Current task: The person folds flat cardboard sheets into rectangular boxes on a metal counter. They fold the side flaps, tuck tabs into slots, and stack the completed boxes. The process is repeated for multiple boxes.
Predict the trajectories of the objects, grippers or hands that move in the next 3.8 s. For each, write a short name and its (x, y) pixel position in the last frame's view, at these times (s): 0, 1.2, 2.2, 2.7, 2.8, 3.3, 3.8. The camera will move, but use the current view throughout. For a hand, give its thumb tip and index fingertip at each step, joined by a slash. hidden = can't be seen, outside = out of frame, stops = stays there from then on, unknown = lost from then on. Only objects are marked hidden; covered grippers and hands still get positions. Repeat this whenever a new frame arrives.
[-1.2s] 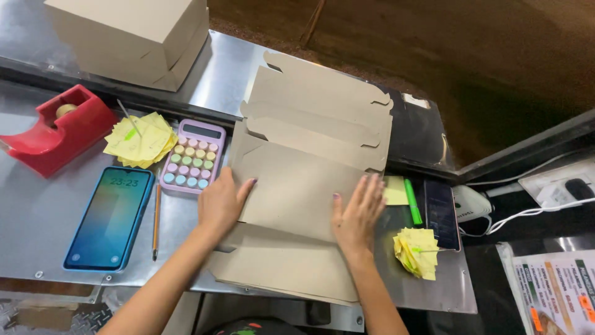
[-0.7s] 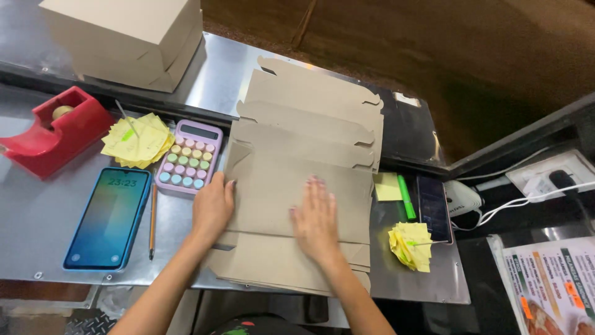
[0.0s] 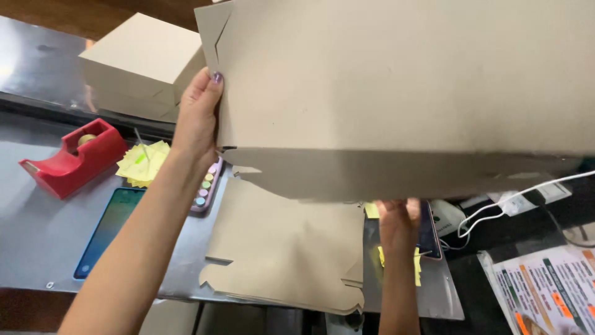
flat brown cardboard box blank: (381, 98) (294, 193) (299, 211) (295, 199) (295, 195) (295, 200) (309, 189)
left hand: (219, 75)/(229, 67) (265, 233)/(255, 232) (230, 228)/(254, 215) (242, 206)/(226, 201) (246, 203)/(222, 198) (233, 208)/(218, 207) (221, 192)/(230, 185)
right hand: (403, 202)/(402, 188) (304, 238)/(307, 234) (385, 292)/(374, 289) (346, 217)/(369, 206) (333, 212)/(360, 196) (251, 223)/(264, 195) (348, 231)/(365, 208)

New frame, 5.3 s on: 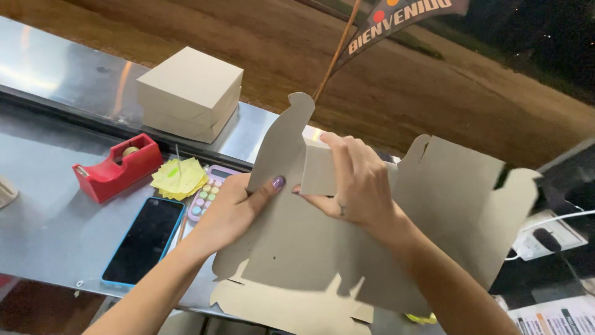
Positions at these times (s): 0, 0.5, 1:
flat brown cardboard box blank: (372, 228) (377, 219) (387, 224)
left hand: (278, 178)/(276, 205) (289, 189)/(295, 171) (289, 181)/(280, 166)
right hand: (304, 184)/(325, 140) (314, 202)/(318, 162) (302, 185)/(313, 159)

